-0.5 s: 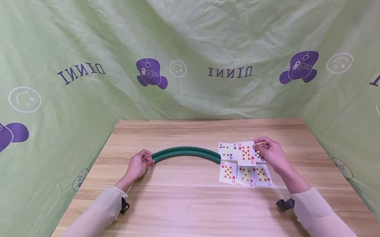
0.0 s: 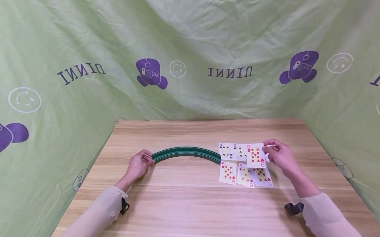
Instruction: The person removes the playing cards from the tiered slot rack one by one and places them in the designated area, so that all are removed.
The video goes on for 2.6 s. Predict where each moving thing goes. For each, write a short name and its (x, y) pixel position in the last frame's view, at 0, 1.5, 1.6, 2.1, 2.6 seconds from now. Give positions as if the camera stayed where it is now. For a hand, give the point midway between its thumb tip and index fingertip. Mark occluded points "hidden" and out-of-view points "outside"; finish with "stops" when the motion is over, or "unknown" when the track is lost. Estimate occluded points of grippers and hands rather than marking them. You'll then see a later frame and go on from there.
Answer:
nine of hearts playing card: (256, 156) (276, 167) (277, 168) (281, 174) (281, 175)
right hand: (265, 147) (284, 157) (285, 157) (288, 163) (290, 167)

